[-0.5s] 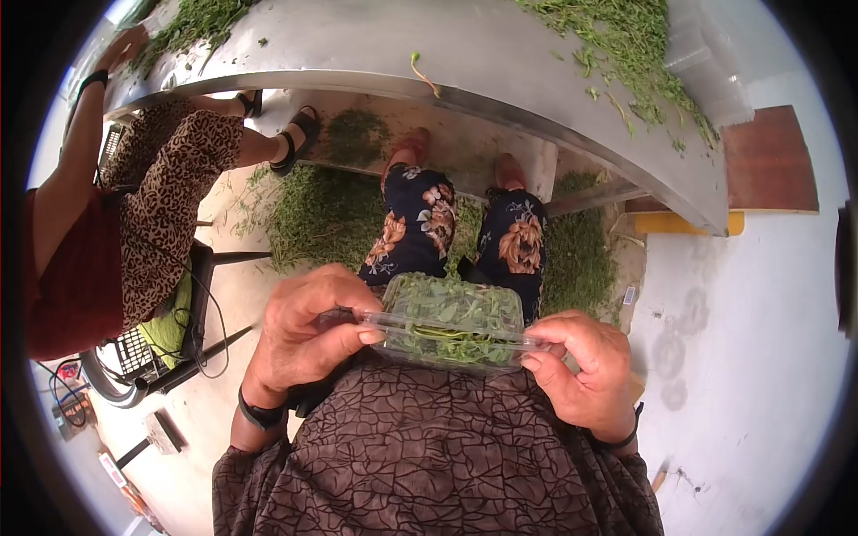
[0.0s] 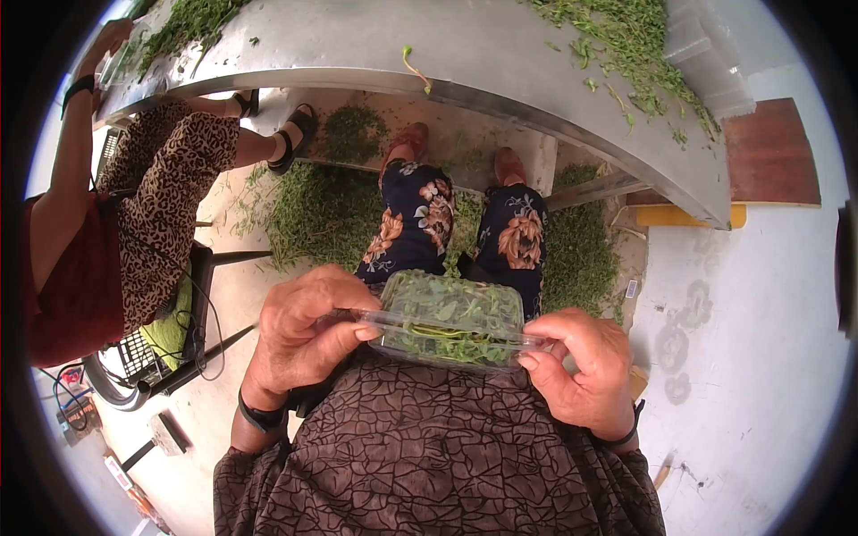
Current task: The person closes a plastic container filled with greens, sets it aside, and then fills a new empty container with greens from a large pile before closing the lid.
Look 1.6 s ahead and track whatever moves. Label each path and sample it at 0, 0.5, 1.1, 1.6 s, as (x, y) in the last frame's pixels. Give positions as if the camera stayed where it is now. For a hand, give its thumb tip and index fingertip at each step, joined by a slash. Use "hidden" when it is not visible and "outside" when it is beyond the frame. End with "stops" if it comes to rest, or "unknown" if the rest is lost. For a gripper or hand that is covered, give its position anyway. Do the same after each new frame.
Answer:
left hand: (382, 333)/(372, 311) (379, 327)/(372, 307) (385, 310)/(374, 308) (376, 310)/(367, 303)
right hand: (519, 356)/(534, 334) (521, 348)/(535, 333) (523, 331)/(537, 327) (520, 340)/(528, 317)

